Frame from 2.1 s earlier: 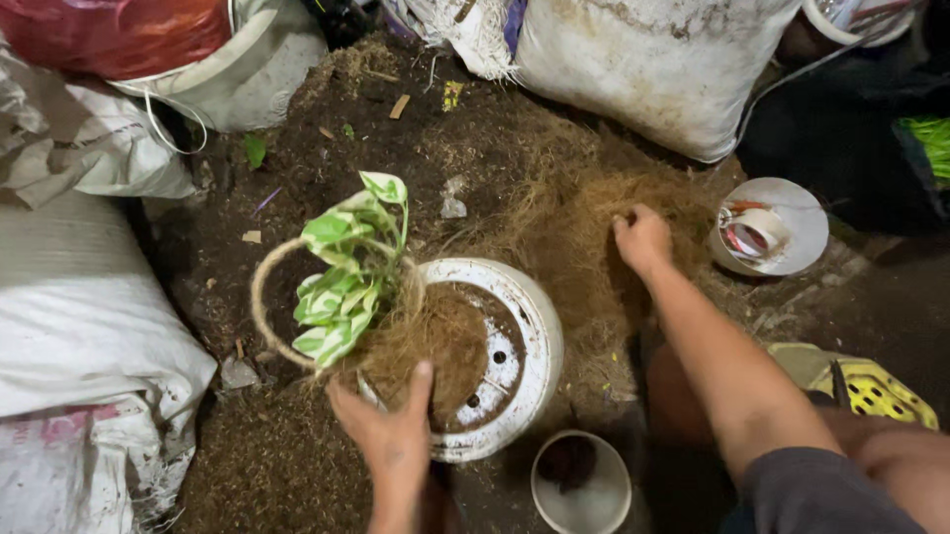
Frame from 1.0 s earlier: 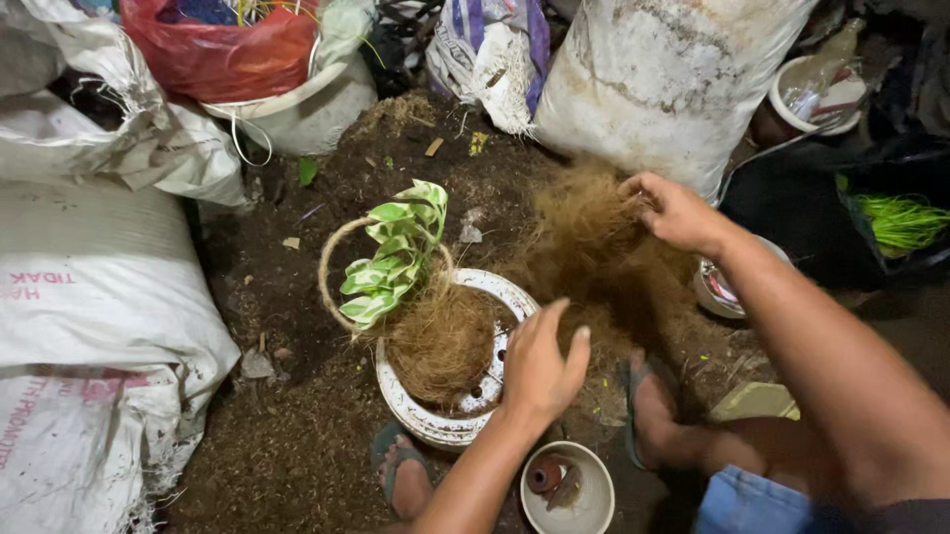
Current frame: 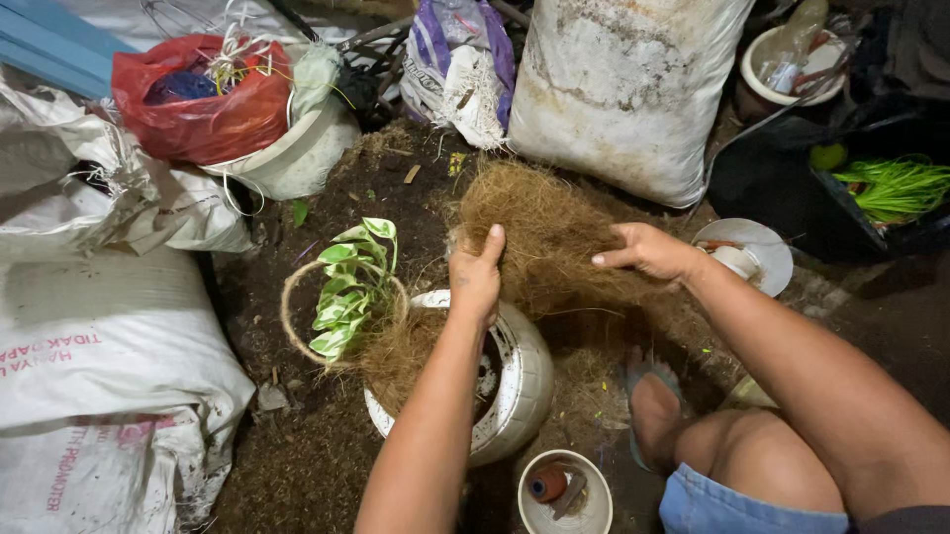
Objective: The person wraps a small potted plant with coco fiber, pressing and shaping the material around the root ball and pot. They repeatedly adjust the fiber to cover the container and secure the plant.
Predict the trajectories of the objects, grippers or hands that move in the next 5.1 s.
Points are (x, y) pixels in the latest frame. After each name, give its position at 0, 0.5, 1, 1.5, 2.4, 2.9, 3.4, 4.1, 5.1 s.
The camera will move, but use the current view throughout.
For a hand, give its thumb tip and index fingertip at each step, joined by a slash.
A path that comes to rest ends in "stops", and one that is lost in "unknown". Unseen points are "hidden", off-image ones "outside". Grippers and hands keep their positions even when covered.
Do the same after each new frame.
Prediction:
clump of brown coco fiber: (542, 234) (562, 247) (563, 247) (603, 236) (570, 230) (561, 224) (565, 236) (513, 232) (503, 246)
left hand: (499, 228)/(496, 217) (479, 241)/(476, 256) (545, 274)/(534, 254) (494, 272)/(491, 276) (545, 249)/(532, 235) (551, 253)/(534, 238) (544, 264)/(533, 238) (509, 243)/(509, 240) (495, 273)/(484, 248)
right hand: (596, 258)/(600, 230) (590, 243)/(565, 222) (596, 258)/(573, 246) (644, 207)/(630, 186) (593, 237)/(581, 220) (572, 250)/(561, 219) (573, 228)/(567, 201) (580, 244)/(556, 246) (524, 241)/(506, 232)

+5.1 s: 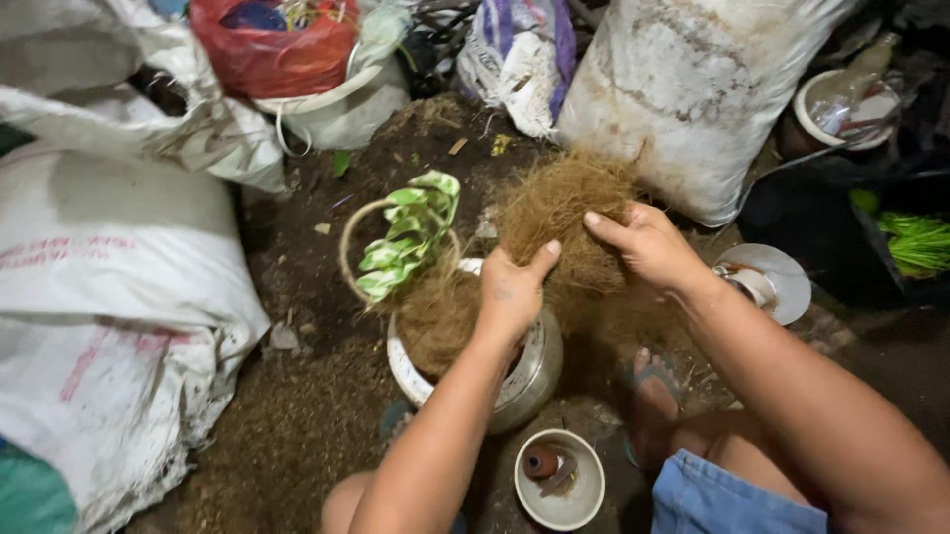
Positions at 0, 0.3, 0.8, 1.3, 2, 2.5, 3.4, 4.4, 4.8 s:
variegated plant with fiber-wrapped root ball and rope loop: (427, 289) (427, 289) (427, 289) (427, 289) (427, 289) (438, 286) (433, 271) (443, 286) (429, 304)
clump of brown coco fiber: (567, 220) (578, 282) (556, 356) (526, 341) (586, 336) (632, 302) (626, 293) (522, 297) (470, 312)
left hand: (556, 243)/(547, 219) (547, 304)/(540, 284) (514, 348)/(515, 340) (499, 352)/(496, 326) (535, 341)/(509, 326) (464, 311)/(394, 304) (385, 276)/(424, 253) (454, 305)/(431, 275) (407, 287)/(442, 285)
right hand: (591, 217)/(571, 207) (594, 266)/(586, 270) (576, 332)/(585, 348) (551, 347)/(545, 332) (590, 335)/(562, 319) (635, 282)/(595, 262) (638, 280)/(583, 265) (504, 323)/(544, 258) (497, 309)/(504, 259)

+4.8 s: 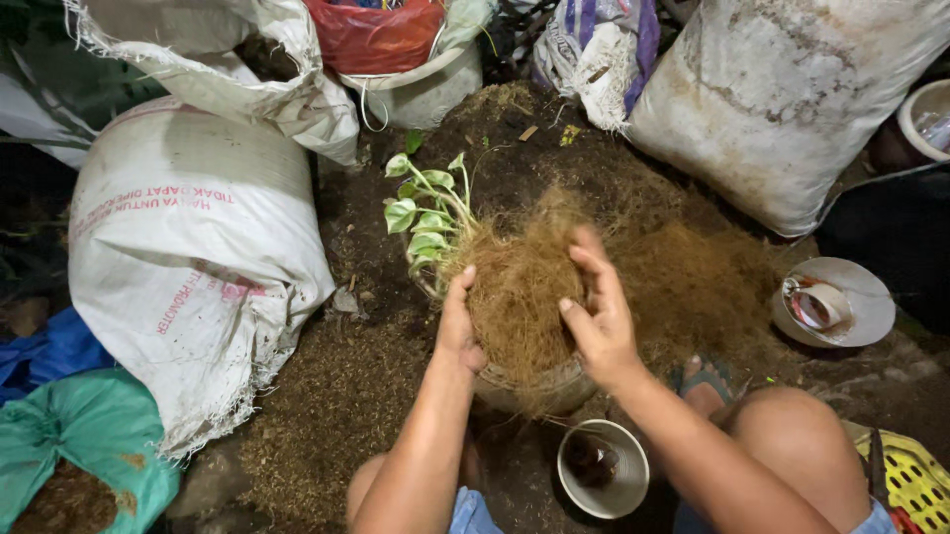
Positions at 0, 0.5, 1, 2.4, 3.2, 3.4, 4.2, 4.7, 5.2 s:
variegated plant with fiber-wrapped root ball and rope loop: (497, 282) (501, 282) (503, 289) (516, 298) (489, 263) (429, 250) (405, 253) (455, 278) (413, 277)
clump of brown coco fiber: (531, 297) (535, 314) (541, 313) (545, 327) (517, 271) (455, 252) (462, 251) (518, 285) (472, 271)
left hand: (471, 267)/(502, 271) (491, 278)/(506, 271) (505, 287)/(496, 271) (507, 301)/(538, 287) (439, 336)/(457, 259) (382, 261)/(420, 223) (410, 286)/(416, 241) (453, 313)/(477, 261) (405, 297)/(452, 266)
right hand: (564, 295)/(574, 246) (553, 309)/(553, 269) (543, 331)/(559, 272) (575, 295)/(574, 235) (645, 249)/(600, 238) (564, 332)/(541, 338) outside/(697, 519) (564, 150)/(558, 150) (552, 429)/(544, 420)

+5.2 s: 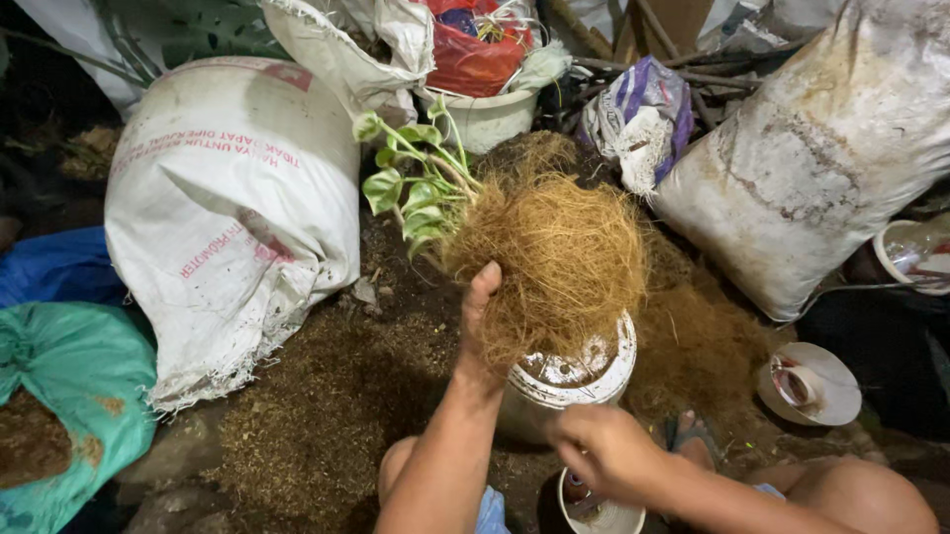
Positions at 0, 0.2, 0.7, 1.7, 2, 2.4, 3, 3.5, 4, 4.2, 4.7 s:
variegated plant with fiber-wrapped root ball and rope loop: (522, 252) (532, 260) (609, 306) (569, 299) (584, 306) (569, 300) (572, 283) (607, 311) (569, 285) (587, 290) (606, 303)
clump of brown coco fiber: (555, 267) (564, 285) (626, 352) (583, 342) (598, 350) (581, 343) (590, 318) (619, 354) (585, 319) (600, 325) (623, 342)
left hand: (496, 272)/(529, 261) (506, 286)/(536, 243) (563, 318)/(595, 270) (536, 282)/(578, 276) (537, 285)/(571, 279) (535, 290)/(556, 273) (528, 281)/(542, 263) (568, 304)/(581, 279) (560, 290)/(554, 260) (575, 298)/(563, 253) (552, 283)/(571, 270)
right hand: (567, 443)/(560, 433) (688, 516)/(667, 488) (628, 254)/(616, 254) (701, 364)/(709, 342) (591, 330)/(587, 328) (686, 426)/(686, 412) (560, 438)/(555, 433) (625, 253)/(618, 245) (641, 465)/(619, 446) (676, 304)/(664, 293) (608, 303)/(599, 298)

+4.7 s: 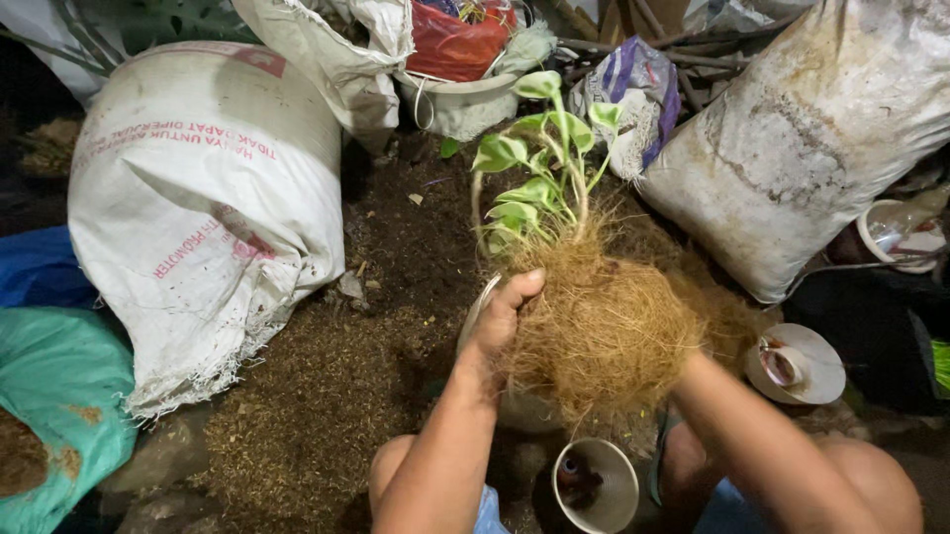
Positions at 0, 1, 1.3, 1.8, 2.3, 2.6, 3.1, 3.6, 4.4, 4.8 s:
variegated plant with fiber-wrapped root ball and rope loop: (591, 297) (600, 300) (588, 322) (541, 265) (435, 241) (378, 248) (411, 253) (473, 253) (573, 299) (610, 321)
clump of brown coco fiber: (609, 335) (612, 343) (607, 362) (570, 281) (458, 242) (401, 247) (434, 256) (500, 258) (591, 342) (625, 363)
left hand: (536, 278)/(554, 264) (557, 295)/(568, 261) (524, 307)/(555, 277) (487, 265)/(509, 242) (371, 238)/(413, 202) (316, 265)/(351, 220) (341, 270)/(380, 227) (406, 263)/(450, 239) (517, 283)/(554, 271) (556, 306)/(564, 313)
right hand: (594, 297)/(585, 292) (616, 263)/(602, 259) (597, 320)/(577, 311) (645, 377)/(619, 380) (708, 395)/(708, 384) (743, 430)/(746, 434) (633, 349)/(630, 331) (529, 386)/(537, 398) (605, 261)/(594, 260) (668, 286)/(658, 282)

